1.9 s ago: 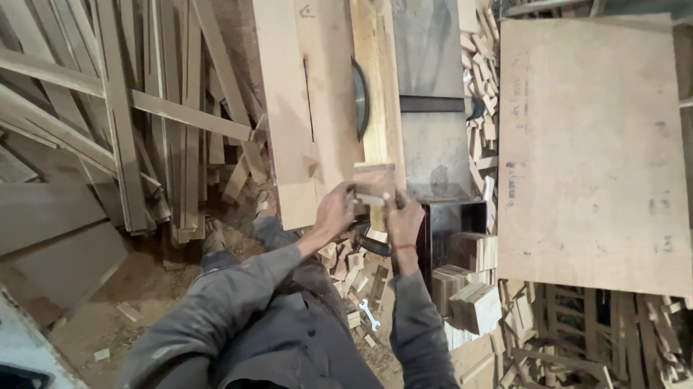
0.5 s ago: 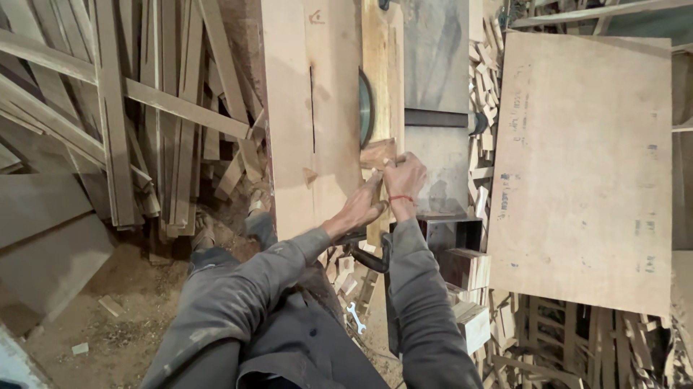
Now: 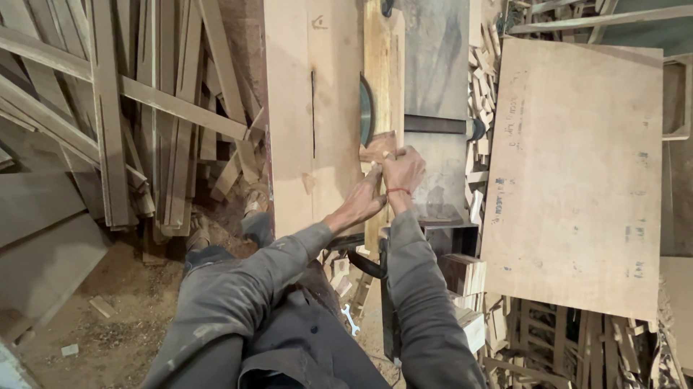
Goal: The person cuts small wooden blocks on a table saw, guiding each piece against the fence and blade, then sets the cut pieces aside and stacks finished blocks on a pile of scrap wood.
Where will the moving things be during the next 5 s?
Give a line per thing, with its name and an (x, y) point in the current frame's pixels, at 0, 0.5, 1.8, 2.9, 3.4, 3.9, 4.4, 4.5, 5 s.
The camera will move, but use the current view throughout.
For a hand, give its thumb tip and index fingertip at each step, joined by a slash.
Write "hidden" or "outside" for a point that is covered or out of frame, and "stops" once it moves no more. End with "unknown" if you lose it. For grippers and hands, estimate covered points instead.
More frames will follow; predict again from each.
brown wooden block: (379, 148) (378, 142) (355, 255) hidden hidden hidden hidden hidden hidden
pale square wooden block: (473, 330) (473, 330) (473, 330) (482, 332) (438, 273) (395, 267) (382, 210) (373, 218) (378, 198)
left hand: (389, 193)/(382, 156) (395, 196)/(387, 156) (336, 260)/(343, 245) (358, 316)/(365, 297) (407, 271)/(406, 259) (362, 255)/(383, 240) (357, 202)/(356, 193) (348, 200)/(356, 204) (357, 210)/(355, 193)
right hand: (389, 151)/(395, 153) (386, 145)/(394, 147) (369, 259)/(371, 247) (468, 320)/(490, 341) (455, 282)/(440, 260) (403, 265)/(411, 257) (393, 217)/(397, 206) (391, 227)/(391, 219) (389, 204)/(394, 196)

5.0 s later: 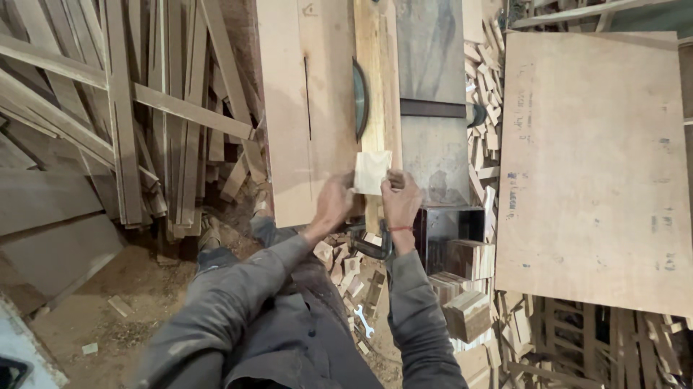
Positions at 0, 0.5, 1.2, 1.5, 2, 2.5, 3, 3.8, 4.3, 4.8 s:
pale square wooden block: (372, 173) (373, 173) (376, 158) (374, 144) (369, 132) (367, 124) (366, 110) (366, 90) (374, 115) (355, 136)
left hand: (353, 188)/(351, 172) (378, 197)/(374, 170) (377, 195)/(370, 163) (378, 184)/(369, 151) (376, 173)/(367, 140) (379, 187)/(374, 150) (385, 170)/(378, 134) (375, 168)/(380, 145) (347, 173)/(346, 148) (336, 151)/(344, 140)
right hand: (385, 181)/(390, 173) (382, 177)/(392, 175) (381, 168)/(390, 170) (379, 154)/(389, 157) (380, 142)/(388, 145) (379, 138)/(387, 138) (379, 125)/(387, 126) (377, 104)/(385, 104) (397, 132)/(399, 124) (396, 231)/(402, 216)

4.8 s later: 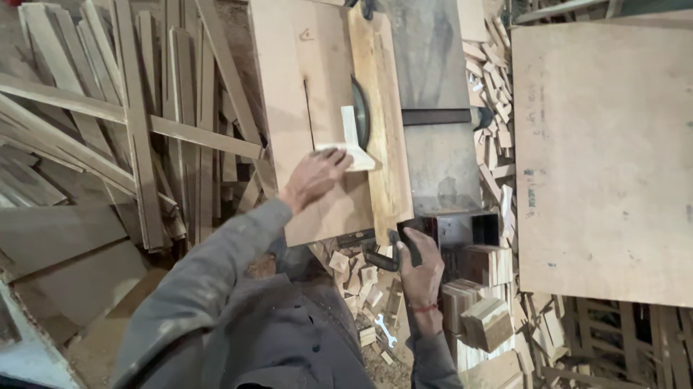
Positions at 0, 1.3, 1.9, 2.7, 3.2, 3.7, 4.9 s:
pale square wooden block: (352, 158) (379, 181) (377, 177) (373, 151) (372, 143) (369, 131) (366, 227)
left hand: (338, 169)/(346, 158) (374, 208)/(373, 183) (379, 218)/(377, 190) (379, 191)/(372, 161) (382, 192)/(378, 157) (385, 180)/(377, 141) (349, 235)/(358, 207)
right hand: (403, 245)/(407, 230) (384, 181)/(391, 177) (386, 179)/(395, 180) (382, 152)/(390, 154) (381, 141)/(389, 143) (379, 129)/(387, 130) (385, 219)/(381, 209)

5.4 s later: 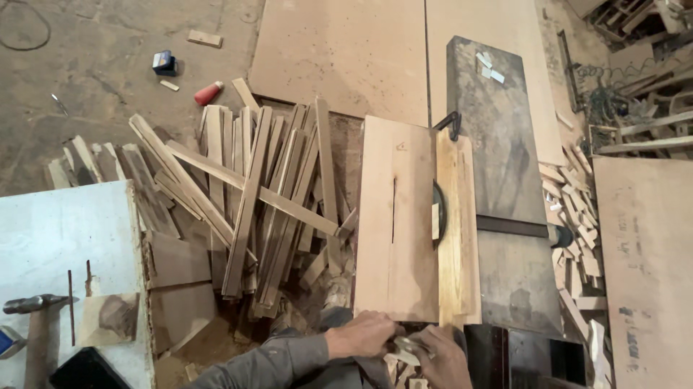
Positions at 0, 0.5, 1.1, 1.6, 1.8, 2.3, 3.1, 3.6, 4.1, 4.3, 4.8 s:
pale square wooden block: (408, 349) (405, 256) (420, 213) (425, 323) (428, 325) (452, 278) (450, 259) (449, 246) (449, 240) (449, 239) (448, 232)
left hand: (392, 348)/(399, 336) (387, 262)/(390, 257) (417, 214)/(409, 210) (412, 318)/(418, 306) (415, 315)/(422, 303) (439, 308)/(441, 285) (458, 304)/(448, 270) (459, 286)/(450, 255) (468, 287)/(455, 250) (469, 284)/(455, 247) (469, 273)/(456, 239)
right hand: (415, 347)/(412, 335) (442, 339)/(442, 328) (440, 357)/(440, 347) (444, 332)/(456, 319) (443, 328)/(446, 323) (459, 284)/(470, 280) (456, 265)/(465, 265) (456, 249)/(466, 250) (455, 244)/(465, 244) (455, 242)/(465, 242) (455, 236)/(465, 237)

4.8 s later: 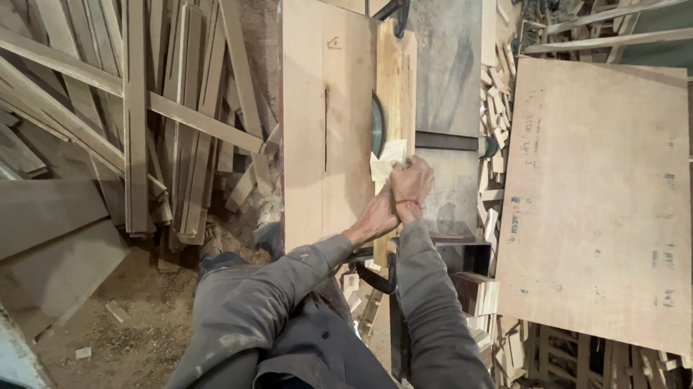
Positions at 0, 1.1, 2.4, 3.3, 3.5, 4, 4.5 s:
pale square wooden block: (389, 159) (418, 153) (377, 242) (389, 209) (390, 207) (389, 200) (389, 183)
left hand: (408, 205)/(396, 168) (378, 222)/(382, 201) (362, 252)/(368, 246) (382, 239)/(386, 215) (386, 247)/(387, 218) (390, 247)/(389, 213) (400, 228)/(390, 192)
right hand: (395, 162)/(405, 163) (418, 167)/(430, 164) (382, 272)/(381, 266) (399, 213)/(406, 209) (398, 213)/(406, 212) (396, 210)/(404, 210) (397, 190)/(404, 192)

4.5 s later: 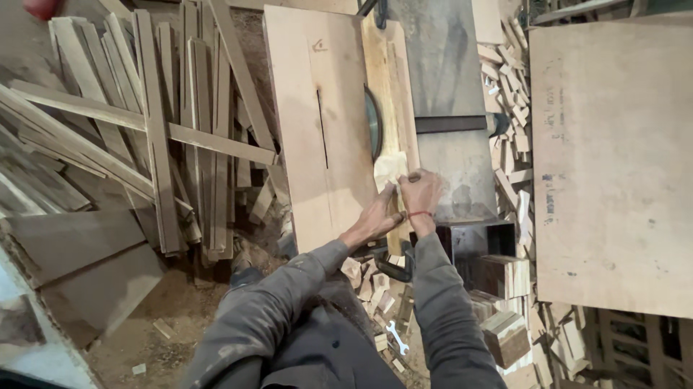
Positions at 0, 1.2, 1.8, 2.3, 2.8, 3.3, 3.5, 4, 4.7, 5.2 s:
pale square wooden block: (390, 171) (387, 148) (388, 143) (390, 130) (374, 222) (365, 213) hidden hidden hidden hidden
tan striped wooden block: (509, 338) (509, 338) (509, 338) (509, 338) (509, 338) (509, 338) (509, 338) (520, 342) (414, 263) (394, 205)
left hand: (406, 214)/(392, 180) (406, 193)/(393, 161) (406, 187)/(394, 154) (400, 179)/(405, 157) (359, 226)/(360, 213) (359, 231)/(364, 224) (375, 285)/(378, 282) (390, 317)/(395, 301) (394, 263)/(402, 249) (372, 224)/(375, 206)
right hand: (399, 176)/(407, 177) (396, 152)/(403, 155) (396, 146)/(402, 148) (393, 131)/(401, 133) (395, 245)/(397, 233) (415, 288)/(417, 278) (451, 304)/(455, 296) (510, 324)/(521, 334) (418, 277)/(424, 264) (406, 215)/(413, 203)

